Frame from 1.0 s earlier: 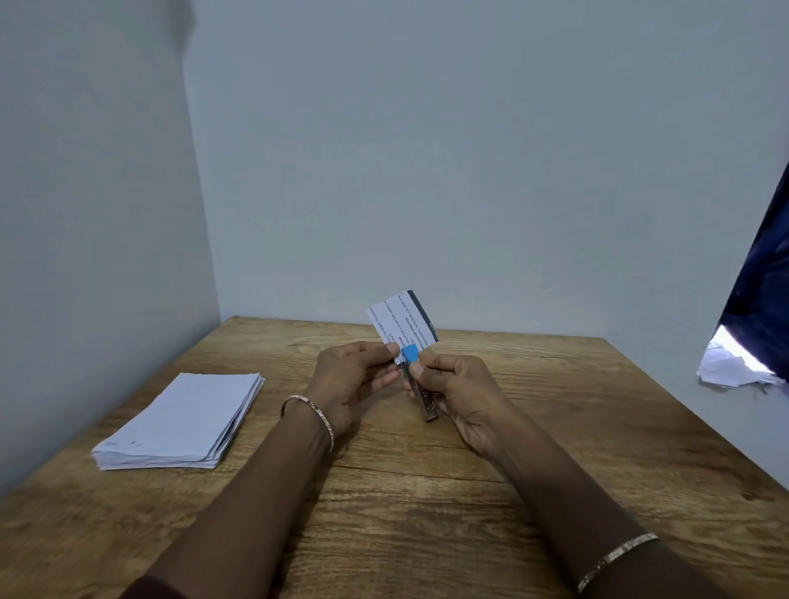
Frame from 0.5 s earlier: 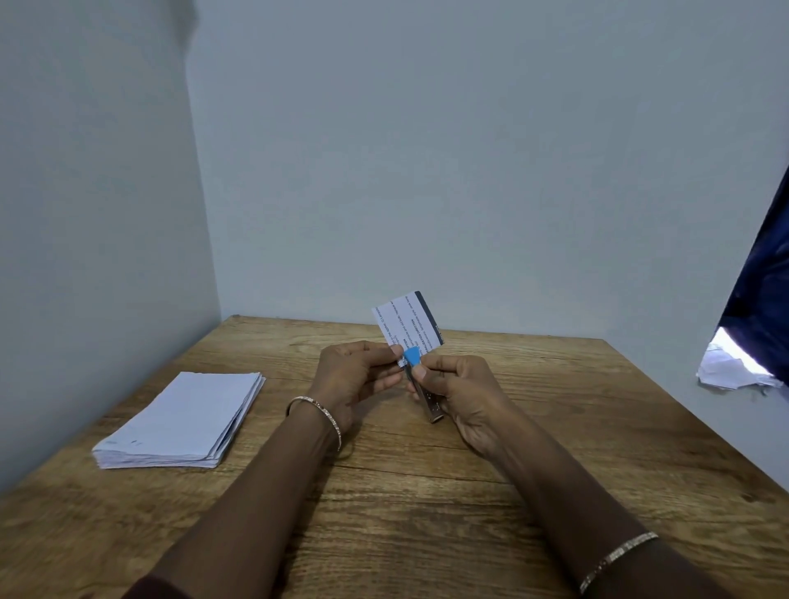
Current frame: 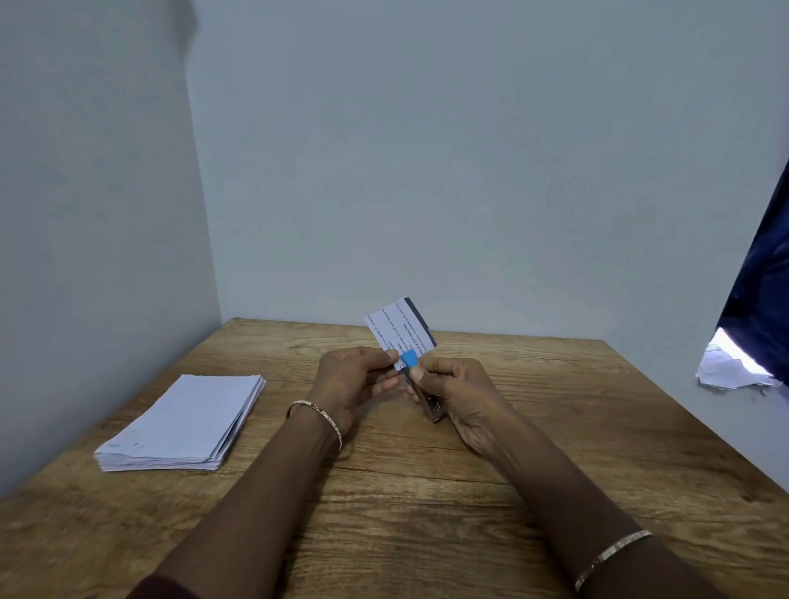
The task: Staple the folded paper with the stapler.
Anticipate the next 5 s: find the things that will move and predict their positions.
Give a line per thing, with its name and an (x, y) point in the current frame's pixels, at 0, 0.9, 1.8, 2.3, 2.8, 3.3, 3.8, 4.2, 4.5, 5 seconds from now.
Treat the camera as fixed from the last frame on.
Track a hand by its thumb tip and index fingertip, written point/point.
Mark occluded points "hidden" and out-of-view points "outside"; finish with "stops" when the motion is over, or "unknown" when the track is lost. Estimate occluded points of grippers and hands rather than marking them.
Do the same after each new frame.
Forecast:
folded printed paper: (401, 331) (410, 329) (392, 327) (383, 325) (405, 323) (417, 327) (412, 326) (415, 321) (412, 325) (410, 325)
metal stapler with blue tip: (424, 387) (435, 382) (430, 377) (436, 377) (432, 374) (435, 379) (434, 379) (438, 376) stops
left hand: (398, 358)/(396, 363) (406, 353)/(397, 355) (389, 347)/(384, 351) (378, 340)/(364, 331) (402, 351)/(397, 352) (404, 352)/(400, 353) (402, 350)/(399, 350) (406, 347)/(404, 348) (404, 351)/(403, 348) (398, 347)/(399, 343)
right hand: (409, 374)/(407, 369) (419, 368)/(416, 365) (426, 357)/(413, 362) (419, 354)/(416, 360) (414, 358)/(421, 353) (417, 370)/(413, 362) (418, 368)/(415, 360) (418, 368)/(422, 356) (424, 366)/(421, 357) (429, 358)/(421, 355)

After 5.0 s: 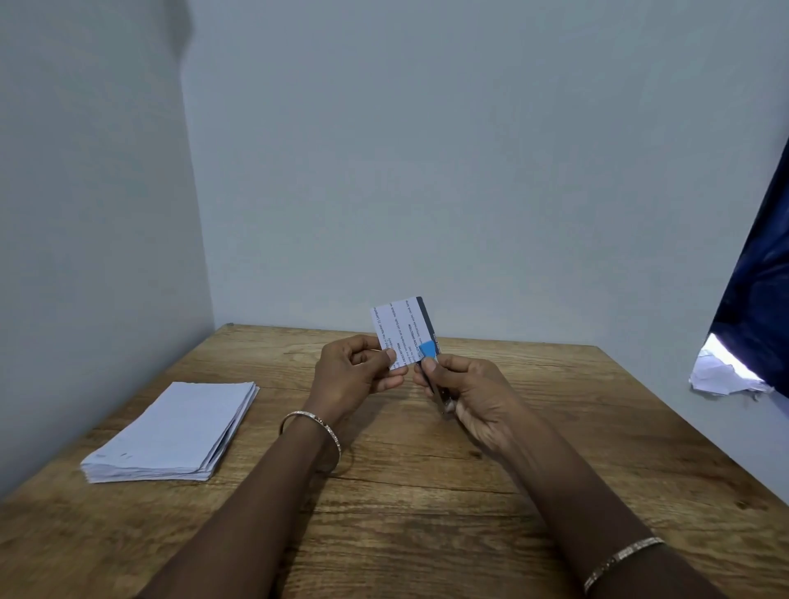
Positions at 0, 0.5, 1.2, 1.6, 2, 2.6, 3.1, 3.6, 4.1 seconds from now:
folded printed paper: (404, 332) (407, 333) (385, 327) (396, 344) (393, 368) (408, 386) (405, 382) (385, 359) (367, 419)
metal stapler with blue tip: (438, 382) (441, 383) (446, 387) (428, 408) (426, 408) (430, 421) (430, 421) (430, 421) hidden
left hand: (392, 355)/(393, 350) (397, 355)/(398, 351) (375, 351)/(384, 345) (387, 338)/(383, 339) (381, 337)/(383, 346) (410, 358)/(408, 356) (390, 354)/(403, 354) (313, 313)/(337, 329) (319, 321)/(341, 336)
right hand: (424, 365)/(416, 362) (425, 369)/(420, 365) (415, 364)/(429, 362) (405, 395)/(426, 368) (394, 402)/(422, 382) (416, 353)/(416, 354) (429, 355)/(417, 346) (410, 363)/(404, 356) (376, 429)/(369, 422)

